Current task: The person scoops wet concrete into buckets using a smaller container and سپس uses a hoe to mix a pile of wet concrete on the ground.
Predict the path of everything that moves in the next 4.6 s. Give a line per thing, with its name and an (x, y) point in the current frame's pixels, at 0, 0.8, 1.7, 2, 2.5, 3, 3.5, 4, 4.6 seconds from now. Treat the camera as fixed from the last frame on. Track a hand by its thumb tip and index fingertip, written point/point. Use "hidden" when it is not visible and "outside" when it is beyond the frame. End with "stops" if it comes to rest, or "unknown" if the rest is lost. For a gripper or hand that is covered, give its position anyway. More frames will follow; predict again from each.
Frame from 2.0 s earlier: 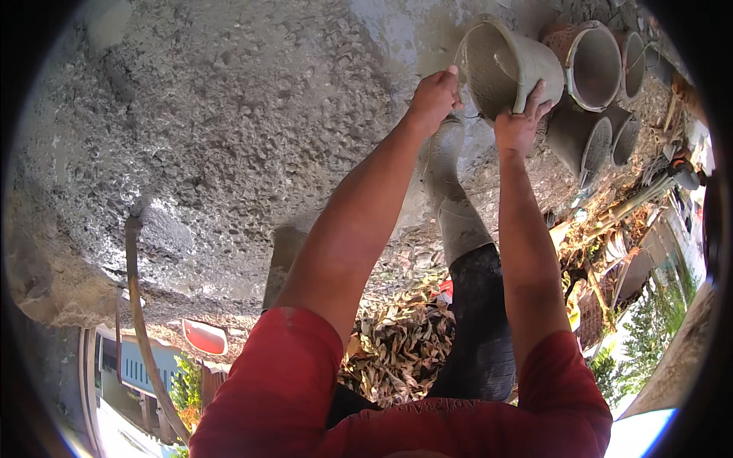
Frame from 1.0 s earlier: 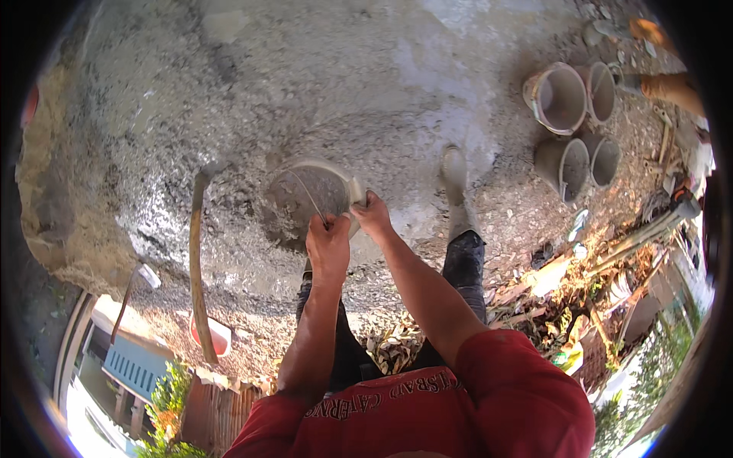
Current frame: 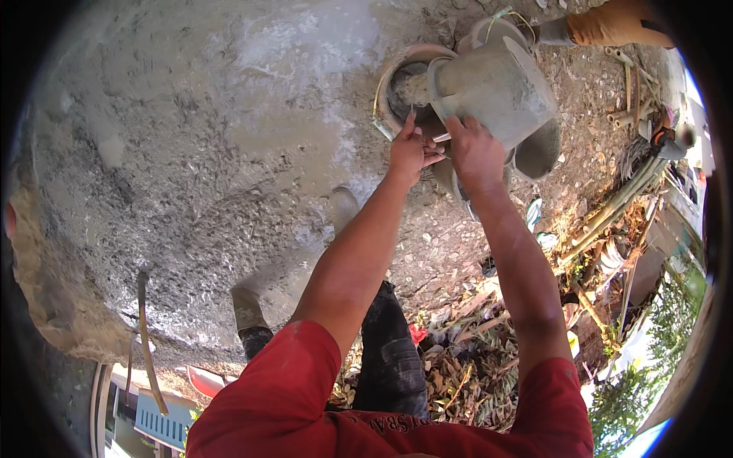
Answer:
gray cement-coated bucket with wire handle: (490, 96) (262, 105) (172, 288) (251, 296) (517, 231) (514, 209) (375, 186) (244, 242) (203, 298)
left hand: (420, 130)/(415, 116) (229, 121)/(238, 131) (164, 303)/(172, 308) (256, 326)/(256, 332) (489, 229)/(487, 213) (465, 198)/(465, 186) (344, 206)/(350, 194) (217, 271)/(221, 280) (214, 322)/(213, 329)
right hand: (458, 136)/(457, 130) (293, 116)/(308, 83) (198, 275)/(204, 264) (290, 291)/(298, 285) (517, 255)/(521, 250) (487, 224)/(491, 224) (397, 207)/(414, 183) (256, 263)/(259, 241) (238, 289)/(244, 280)

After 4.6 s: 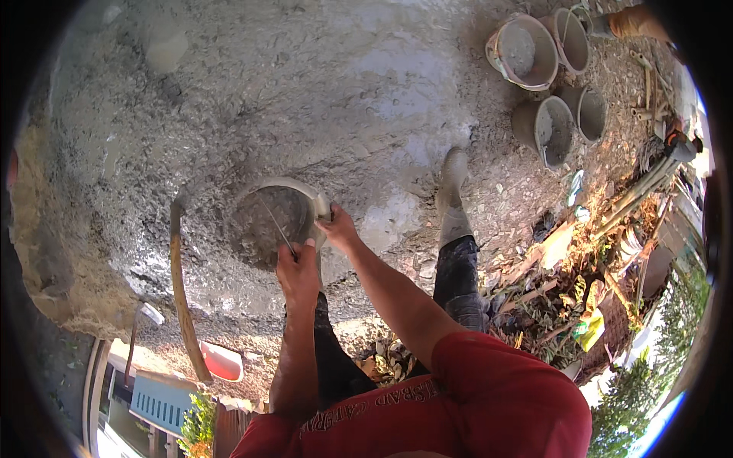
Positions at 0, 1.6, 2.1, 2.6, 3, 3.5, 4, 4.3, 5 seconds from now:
gray cement-coated bucket with wire handle: (278, 222) (608, 114) (616, 83) (222, 321) (247, 390) (216, 356) (189, 345) (213, 357) (216, 379)
left hand: (311, 242)/(304, 255) (595, 94)/(598, 93) (553, 57)/(558, 58) (246, 313)/(248, 308) (255, 385)/(256, 381) (189, 354)/(191, 346) (183, 347)/(186, 339) (196, 352)/(201, 345) (212, 372)/(214, 364)
right hand: (318, 220)/(325, 211) (611, 139)/(615, 131) (583, 101)/(596, 78) (392, 274)/(381, 250) (375, 240)/(375, 209) (422, 346)/(428, 333) (354, 359)/(357, 321) (417, 340)/(423, 311) (512, 223)/(509, 203)

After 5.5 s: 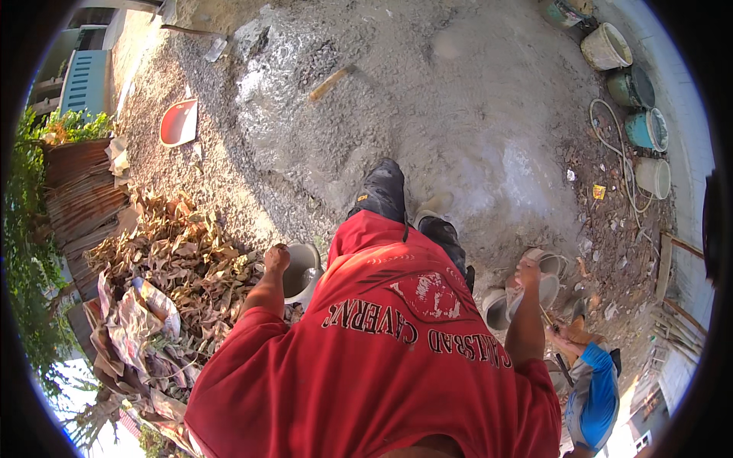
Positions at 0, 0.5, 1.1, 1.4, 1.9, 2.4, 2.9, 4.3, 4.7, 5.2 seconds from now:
gray cement-coated bucket with wire handle: (298, 275) (319, 292) (285, 284) (286, 283) (322, 268) (339, 270) (312, 263) (263, 266) (239, 188) (261, 237)
left hand: (291, 244)/(292, 244) (297, 298)/(303, 294) (276, 280)/(279, 278) (281, 278)/(282, 274) (317, 250)/(321, 248) (333, 263)/(336, 262) (297, 269)/(301, 268) (256, 245)/(262, 246) (230, 188)/(234, 186) (261, 221)/(267, 219)
right hand: (526, 262)/(525, 257) (479, 200)/(481, 194) (435, 245)/(435, 236) (415, 191)/(416, 185) (513, 104)/(514, 103) (324, 29)/(323, 24) (476, 156)/(477, 155) (516, 243)/(515, 246) (466, 94)/(470, 91) (433, 115)/(436, 113)

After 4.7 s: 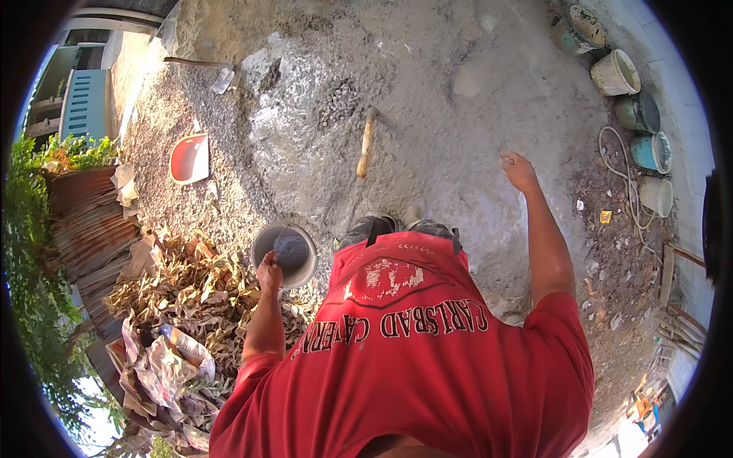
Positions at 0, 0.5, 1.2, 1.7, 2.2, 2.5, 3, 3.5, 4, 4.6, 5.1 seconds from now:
gray cement-coated bucket with wire handle: (284, 254) (306, 295) (286, 149) (306, 182) (433, 225) (511, 253) (519, 282) (487, 232) (501, 254) (479, 238) (504, 255)
left hand: (275, 254)/(278, 251) (304, 280)/(310, 277) (295, 135)/(294, 130) (303, 163)/(307, 161) (431, 211)/(435, 211) (499, 239)/(501, 233) (520, 288)/(522, 286) (464, 233)/(468, 233) (488, 256)/(488, 256) (464, 217)/(462, 221) (498, 242)/(492, 244)
right hand: (506, 165)/(508, 159) (472, 182)/(474, 178) (428, 293)/(429, 289) (394, 319)/(397, 316) (460, 303)/(463, 299) (508, 325)/(510, 322) (520, 299)/(524, 294) (501, 253)/(512, 245) (497, 279)/(505, 279) (480, 253)/(492, 246) (501, 271)/(514, 270)

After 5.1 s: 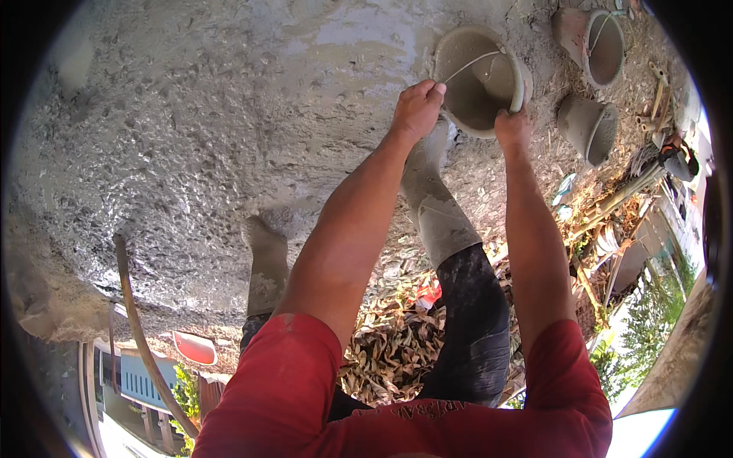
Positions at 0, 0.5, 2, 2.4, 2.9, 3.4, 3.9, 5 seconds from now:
gray cement-coated bucket with wire handle: (482, 82) (247, 139) (634, 190) (616, 154) (560, 81) (418, 53) (143, 173) (619, 168)
left hand: (446, 87)/(440, 98) (205, 179)/(217, 195) (622, 180)/(617, 181) (584, 143)/(585, 142) (543, 93)/(540, 100) (354, 50)/(361, 57) (142, 228)/(149, 224) (634, 190)/(624, 177)
right hand: (507, 112)/(526, 82) (266, 163)/(270, 116) (627, 204)/(628, 204) (611, 166)/(614, 164) (566, 109)/(576, 105) (457, 77)/(475, 48) (168, 181)/(147, 144) (606, 191)/(602, 186)

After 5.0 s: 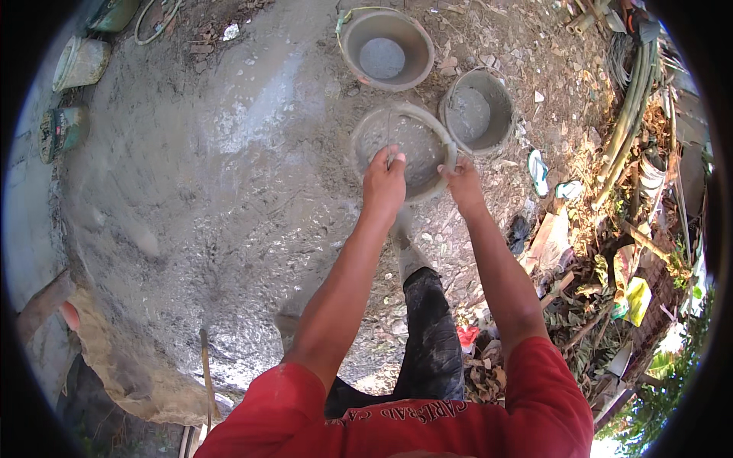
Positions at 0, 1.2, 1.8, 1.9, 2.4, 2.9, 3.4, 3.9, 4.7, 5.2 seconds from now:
gray cement-coated bucket with wire handle: (403, 152) (363, 169) (269, 280) (255, 296) (228, 333) (285, 314) (493, 151) (519, 122) (437, 35) (307, 122)
left hand: (396, 164)/(394, 161) (345, 200)/(353, 197) (262, 304)/(268, 304) (247, 320)/(253, 320) (230, 350)/(232, 351) (292, 336)/(289, 335) (475, 161)/(474, 156) (479, 117)/(482, 115) (395, 81)/(395, 77) (283, 169)/(289, 159)
right hand: (436, 174)/(444, 169) (378, 195)/(389, 177) (287, 292)/(281, 272) (266, 311)/(261, 292) (247, 329)/(245, 313) (323, 311)/(333, 303) (509, 182)/(517, 185) (540, 134)/(546, 138) (444, 59)/(451, 55) (344, 140)/(351, 130)

